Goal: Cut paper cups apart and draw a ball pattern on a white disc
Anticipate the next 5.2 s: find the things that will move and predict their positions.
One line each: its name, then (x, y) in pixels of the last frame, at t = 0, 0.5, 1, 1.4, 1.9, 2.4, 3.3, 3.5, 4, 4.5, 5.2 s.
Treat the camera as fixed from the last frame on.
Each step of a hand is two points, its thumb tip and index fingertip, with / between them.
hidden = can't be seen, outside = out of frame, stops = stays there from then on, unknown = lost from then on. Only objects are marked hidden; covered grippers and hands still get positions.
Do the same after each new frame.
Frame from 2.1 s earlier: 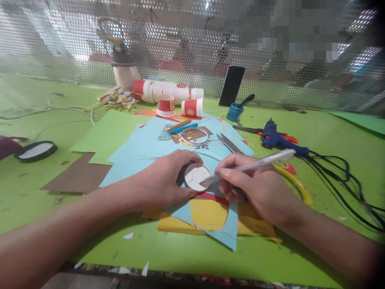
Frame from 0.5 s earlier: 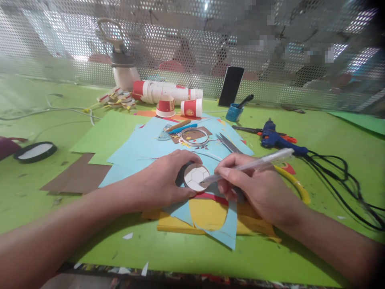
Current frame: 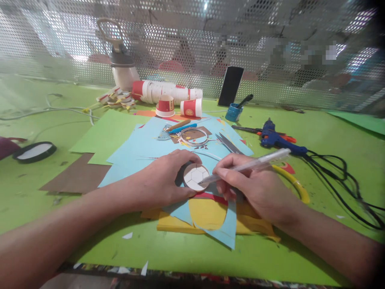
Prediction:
white disc with ball pattern: (196, 177) (196, 177) (196, 177) (196, 177) (197, 177) (197, 177) (198, 178) (199, 178) (199, 178) (207, 184) (203, 168)
white translucent pen: (245, 167) (245, 167) (245, 168) (246, 167) (245, 169) (247, 167) (246, 170) (246, 170) (271, 152) (258, 174) (260, 175)
left hand: (200, 191)/(201, 168) (200, 191)/(201, 169) (199, 191)/(200, 168) (201, 191)/(200, 168) (199, 192)/(200, 168) (199, 191)/(201, 167) (197, 190)/(203, 166) (198, 189)/(204, 167) (199, 190)/(206, 167) (207, 198)/(217, 173) (205, 183)/(208, 153)
right hand: (214, 170)/(219, 180) (215, 170)/(219, 179) (214, 173)/(219, 181) (216, 170)/(219, 180) (215, 174)/(221, 183) (217, 171)/(220, 181) (215, 175)/(218, 183) (214, 176)/(218, 184) (241, 142)/(231, 151) (215, 171)/(214, 169) (220, 167)/(220, 165)

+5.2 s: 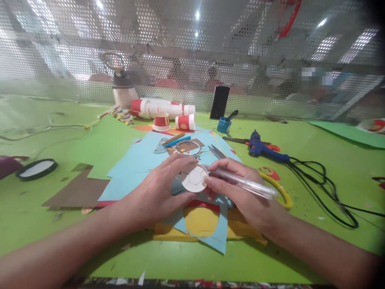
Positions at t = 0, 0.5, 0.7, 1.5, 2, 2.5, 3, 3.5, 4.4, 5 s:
white disc with ball pattern: (195, 178) (192, 188) (192, 188) (192, 191) stops
white translucent pen: (242, 182) (232, 165) (233, 169) (232, 174) stops
left hand: (198, 191)/(199, 164) (196, 200)/(201, 179) (196, 199)/(200, 179) (195, 206)/(193, 183) stops
right hand: (208, 177)/(210, 174) (218, 159)/(213, 174) (212, 170)/(212, 181) (208, 179)/(209, 186) (208, 181)/(210, 188) (207, 180)/(210, 187) (209, 178)/(212, 186) (208, 180)/(212, 188) stops

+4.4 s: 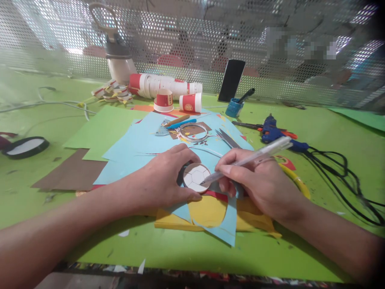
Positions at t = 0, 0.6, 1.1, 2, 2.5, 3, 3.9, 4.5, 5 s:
white disc with ball pattern: (197, 177) (196, 178) (196, 177) (197, 177) (196, 177) (197, 178) (203, 175) (208, 163) (210, 174)
white translucent pen: (246, 162) (246, 162) (246, 162) (246, 164) (246, 162) (246, 164) (265, 155) (273, 170) (269, 165)
left hand: (202, 193)/(199, 170) (200, 195)/(197, 169) (201, 194)/(198, 169) (201, 193)/(198, 169) (200, 194)/(197, 170) (201, 193)/(198, 169) (207, 191)/(205, 161) (206, 176)/(209, 146) (205, 190)/(218, 152)
right hand: (218, 166)/(221, 176) (218, 167)/(222, 177) (217, 168)/(222, 177) (218, 170)/(222, 179) (217, 168)/(221, 176) (217, 172)/(223, 180) (232, 145)/(223, 146) (219, 165)/(226, 159) (220, 161)/(226, 158)

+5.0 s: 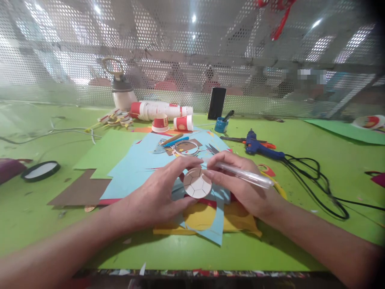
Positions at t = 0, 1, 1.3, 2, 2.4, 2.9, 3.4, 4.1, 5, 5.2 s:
white disc with ball pattern: (197, 183) (192, 178) (191, 189) stops
white translucent pen: (239, 173) (250, 161) (237, 158) (226, 169) stops
left hand: (195, 198)/(202, 165) (193, 192)/(197, 158) (192, 204)/(196, 173) (190, 201)/(194, 174) stops
right hand: (204, 172)/(209, 169) (223, 149)/(213, 152) (220, 152)/(218, 168) (205, 171)/(210, 183) (204, 173)/(209, 184) stops

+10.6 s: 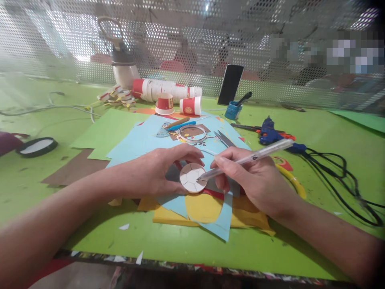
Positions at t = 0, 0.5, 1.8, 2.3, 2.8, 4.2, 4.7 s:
white translucent pen: (245, 161) (244, 164) (236, 164) (267, 139) (257, 137) (250, 132) (250, 131)
left hand: (196, 191)/(204, 162) (192, 192)/(205, 163) (188, 192)/(203, 165) (190, 194)/(203, 166) (190, 198)/(203, 163) (198, 204)/(205, 160) (196, 203)/(205, 160)
right hand: (215, 159)/(217, 176) (211, 164)/(216, 183) (210, 166)/(219, 185) (244, 129)/(235, 144) (241, 128)/(232, 128) (234, 128)/(235, 122) (237, 125)/(239, 118)

